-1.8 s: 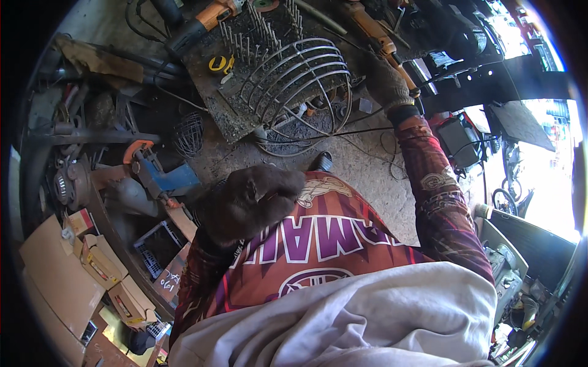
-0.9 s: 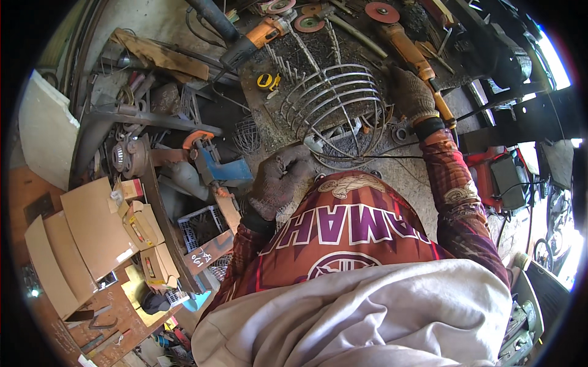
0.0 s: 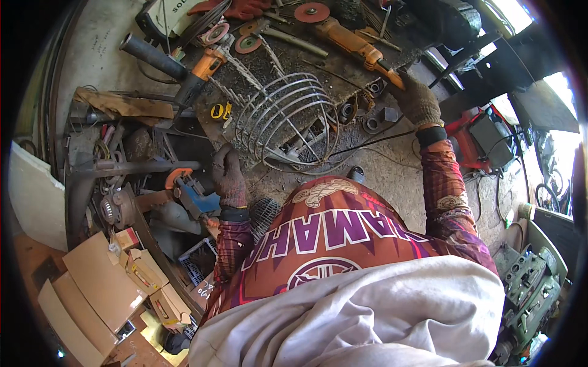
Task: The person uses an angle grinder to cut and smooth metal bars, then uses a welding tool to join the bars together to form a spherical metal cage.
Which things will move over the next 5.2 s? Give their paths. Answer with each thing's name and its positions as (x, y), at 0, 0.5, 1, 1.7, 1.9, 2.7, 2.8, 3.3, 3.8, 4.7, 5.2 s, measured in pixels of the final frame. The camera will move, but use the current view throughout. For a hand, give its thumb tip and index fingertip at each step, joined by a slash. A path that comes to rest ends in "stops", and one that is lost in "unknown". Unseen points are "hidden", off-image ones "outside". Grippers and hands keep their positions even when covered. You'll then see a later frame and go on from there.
curved metal rod: hidden hidden hidden hidden hidden hidden hidden hidden hidden (334, 70) (317, 123)
left hand: (232, 153)/(230, 146) (222, 150)/(221, 144) (219, 138)/(217, 133) (274, 136)/(238, 114) (282, 145)/(248, 115) (212, 43)/(206, 31) (210, 17)/(208, 13) (219, 13)/(215, 12) (213, 10)/(210, 11) (274, 78)/(280, 76) (290, 142)/(285, 132)
right hand: (392, 87)/(398, 74) (394, 88)/(401, 74) (396, 84)/(403, 72) (394, 85)/(402, 70) (398, 88)/(413, 69) (393, 193)/(416, 186) (390, 209)/(408, 203) (373, 257)/(375, 259) (381, 242)/(383, 244) (407, 140)/(415, 126) (347, 123)/(342, 110)

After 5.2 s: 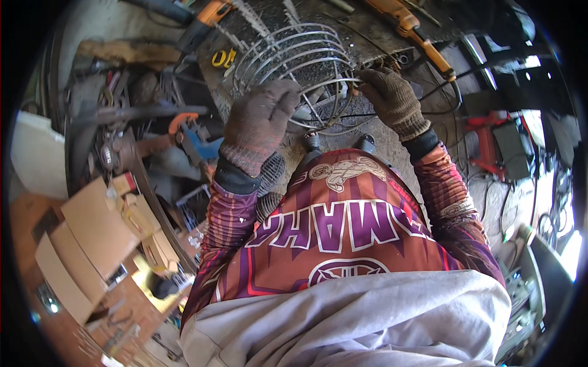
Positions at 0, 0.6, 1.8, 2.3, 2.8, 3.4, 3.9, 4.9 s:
curved metal rod: (328, 82) (302, 76) (297, 71) (300, 73) stops
left hand: (291, 99)/(287, 86) (271, 130)/(259, 122) (261, 126)/(255, 120) (264, 126)/(259, 117) stops
right hand: (363, 87)/(361, 73) (362, 71)/(366, 63) (363, 74)/(362, 67) (367, 74)/(365, 68) stops

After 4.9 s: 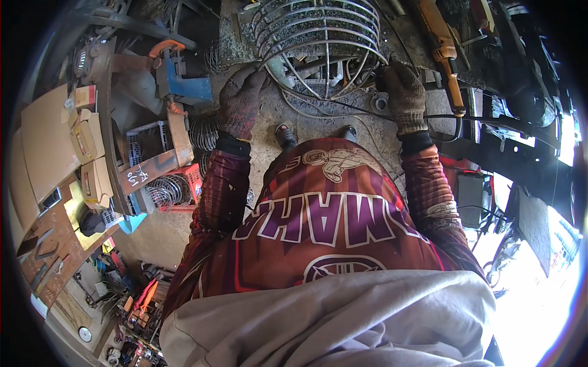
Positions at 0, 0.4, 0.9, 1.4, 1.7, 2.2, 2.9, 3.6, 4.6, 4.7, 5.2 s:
right hand: (387, 71)/(386, 65) (386, 72)/(385, 66) (385, 72)/(385, 66) (386, 71)/(384, 64) (386, 71)/(384, 65) (385, 73)/(385, 65) (384, 71)/(383, 66) (383, 71)/(381, 65) (481, 117)/(481, 107) (505, 133)/(503, 124) (501, 138)/(515, 136)

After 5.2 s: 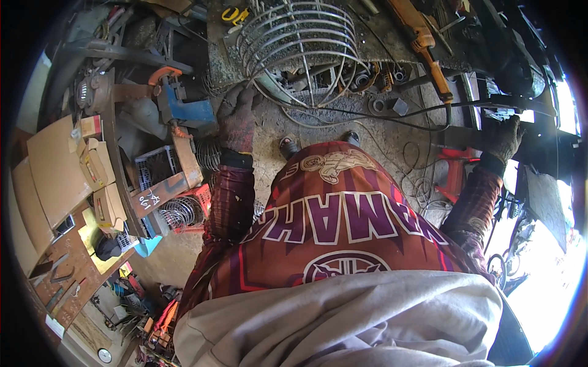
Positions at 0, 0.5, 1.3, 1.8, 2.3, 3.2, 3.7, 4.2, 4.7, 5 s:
welding electrode holder with rod: hidden hidden (527, 107) (566, 147) (535, 110) (480, 91) (466, 92) (458, 91) (463, 85) (469, 79)
right hand: (497, 119)/(511, 114) (502, 95)/(509, 107) (510, 98)/(505, 103) (549, 142)/(546, 137) (515, 120)/(528, 107) (463, 115)/(457, 103) (455, 118)/(445, 108) (447, 116)/(441, 99) (467, 102)/(454, 85) (446, 101)/(444, 91)

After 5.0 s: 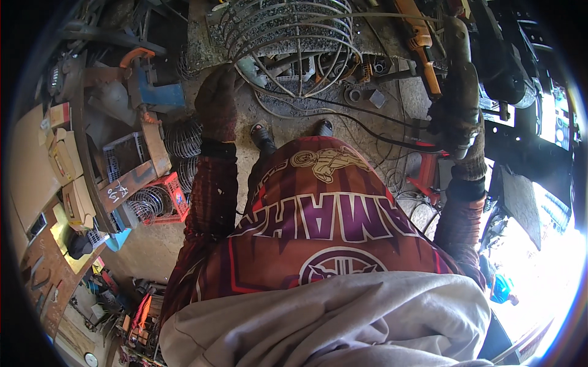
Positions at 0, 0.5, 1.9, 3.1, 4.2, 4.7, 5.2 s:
welding electrode holder with rod: (463, 83) (447, 76) (444, 74) (439, 77) (440, 85) (437, 81) (446, 81)
left hand: (228, 73)/(230, 65) (230, 73)/(229, 67) (232, 78)/(229, 66) (234, 78)/(229, 68) (231, 76)/(228, 68) (233, 85)/(229, 72) (232, 86)/(230, 71)
right hand: (437, 101)/(435, 90) (438, 96)/(430, 80) (440, 90)/(430, 72) (419, 109)/(421, 98) (426, 104)/(428, 80) (422, 99)/(434, 73) (451, 98)/(431, 85)

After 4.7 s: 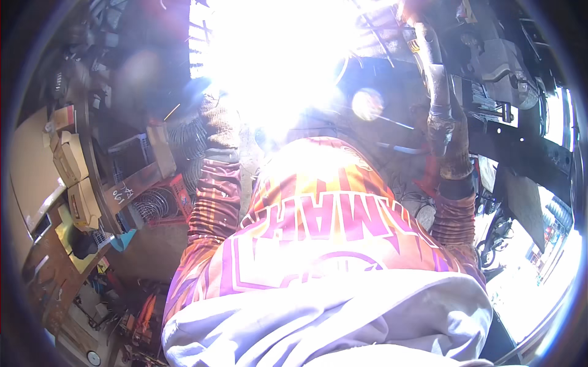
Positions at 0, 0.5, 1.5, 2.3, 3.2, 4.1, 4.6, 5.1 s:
right hand: (423, 103)/(436, 76) (453, 101)/(433, 88) (432, 101)/(431, 77) (432, 104)/(431, 81) (447, 106)/(432, 91) (420, 104)/(430, 75) (433, 99)/(428, 80) (427, 105)/(430, 77)

